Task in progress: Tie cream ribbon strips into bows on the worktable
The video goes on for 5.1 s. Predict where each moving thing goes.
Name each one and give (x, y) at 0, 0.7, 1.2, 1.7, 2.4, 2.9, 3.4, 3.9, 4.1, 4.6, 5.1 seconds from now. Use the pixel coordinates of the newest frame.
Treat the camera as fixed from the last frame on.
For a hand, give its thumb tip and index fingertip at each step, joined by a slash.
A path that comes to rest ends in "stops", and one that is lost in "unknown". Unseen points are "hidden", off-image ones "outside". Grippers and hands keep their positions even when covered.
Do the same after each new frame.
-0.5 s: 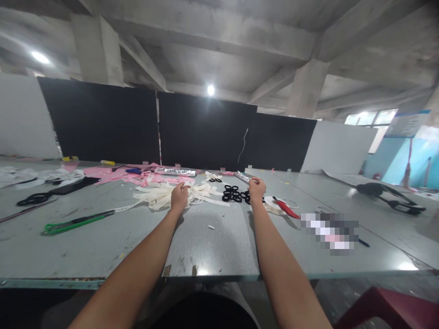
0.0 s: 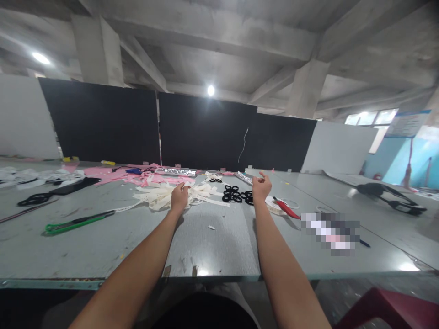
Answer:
cream ribbon strip: hidden (197, 187) (207, 189) (216, 193) (218, 189) (215, 190) (212, 185) (213, 180) (208, 182) (207, 188) (208, 190)
left hand: (186, 187)/(190, 188) (194, 186)/(197, 189) (195, 186)/(199, 188) (198, 187)/(198, 192) (214, 190)/(214, 193) (210, 186)/(205, 192) (205, 184)/(202, 187) (200, 176)/(206, 183) (194, 173)/(198, 179) (202, 179)/(203, 183) (200, 183)/(201, 183)
right hand: (255, 177)/(260, 171) (224, 191)/(220, 180) (218, 185)/(221, 192) (244, 177)/(247, 182) (227, 186)/(227, 187) (226, 188)/(224, 189) (227, 179)/(222, 181) (228, 174)/(224, 179) (224, 175)/(220, 180) (211, 182)/(215, 186) (212, 183)/(210, 184)

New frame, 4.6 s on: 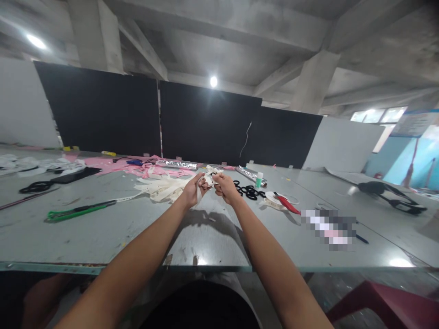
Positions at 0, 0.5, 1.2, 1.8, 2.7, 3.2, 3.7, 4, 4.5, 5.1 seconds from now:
cream ribbon strip: (209, 181) (209, 183) (208, 182) (206, 183) (204, 179) (210, 186) (211, 196) (208, 192) (208, 193) (207, 184)
left hand: (203, 172)/(204, 176) (201, 176)/(203, 176) (197, 174)/(197, 177) (204, 175)/(201, 176) (209, 189)/(204, 175) (211, 190)/(211, 176) (209, 186)/(207, 178) (208, 181)/(207, 178) (206, 181)/(206, 182) (202, 178)/(202, 181)
right hand: (213, 175)/(216, 179) (213, 177)/(211, 177) (220, 175)/(214, 176) (211, 180)/(212, 178) (207, 182)/(206, 183) (209, 182)/(212, 185) (208, 190)/(206, 191) (208, 184)/(205, 185) (211, 182)/(209, 183) (212, 188)/(211, 178)

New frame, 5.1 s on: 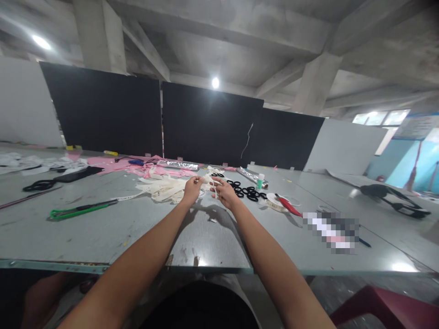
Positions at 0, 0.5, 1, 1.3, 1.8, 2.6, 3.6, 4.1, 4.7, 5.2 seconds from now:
left hand: (203, 178)/(203, 181) (204, 178)/(204, 182) (209, 180)/(208, 183) (209, 181)/(207, 183) (209, 182)/(208, 184) (203, 179)/(203, 181) (207, 179)/(200, 180) (209, 180)/(207, 183) stops

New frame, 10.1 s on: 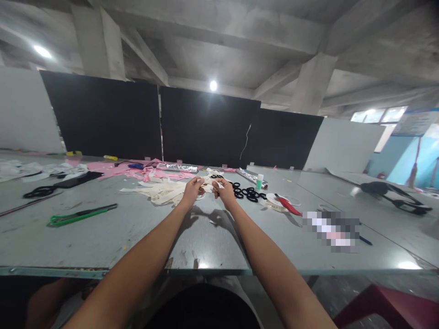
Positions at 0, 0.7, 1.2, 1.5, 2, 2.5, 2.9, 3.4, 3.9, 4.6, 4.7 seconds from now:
cream ribbon strip: (209, 186) (207, 187) (210, 186) (206, 191) (204, 197) (209, 189) (207, 190) (208, 190) (209, 195) (211, 193) (212, 192)
left hand: (205, 179)/(204, 181) (205, 182)/(205, 186) (209, 183)/(208, 186) (205, 181)/(206, 181) (204, 183)/(204, 185) (209, 185)/(208, 188) (207, 185)/(204, 189) (205, 188)/(206, 187) (209, 190)/(209, 191) (208, 187)/(209, 187) (212, 188)/(209, 187)
right hand: (212, 182)/(214, 184) (210, 183)/(211, 186) (216, 182)/(217, 180) (209, 185)/(209, 188) (210, 206)/(204, 201) (211, 189)/(211, 196) (209, 189)/(209, 195) (213, 190)/(210, 190) (213, 188)/(212, 190) (210, 187)/(212, 191) (209, 190)/(211, 192)

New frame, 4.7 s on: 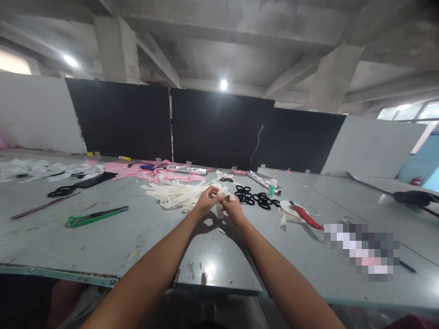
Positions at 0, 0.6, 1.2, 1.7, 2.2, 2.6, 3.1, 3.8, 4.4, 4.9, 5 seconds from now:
left hand: (222, 195)/(219, 192) (218, 188)/(214, 196) (218, 187)/(217, 194) (222, 194)/(218, 199) (220, 193)/(212, 197) (220, 196)/(213, 199) (221, 190)/(219, 192) (219, 187)/(219, 187) (221, 191)/(219, 188) (219, 188)/(214, 185) (217, 187)/(212, 184)
right hand: (218, 196)/(221, 198) (221, 191)/(221, 200) (222, 189)/(221, 195) (227, 188)/(229, 185) (219, 192)/(220, 193) (219, 195)/(217, 195) (226, 189)/(220, 189) (225, 188)/(216, 187) (225, 188)/(222, 184) (226, 189)/(224, 184) (228, 188)/(226, 183)

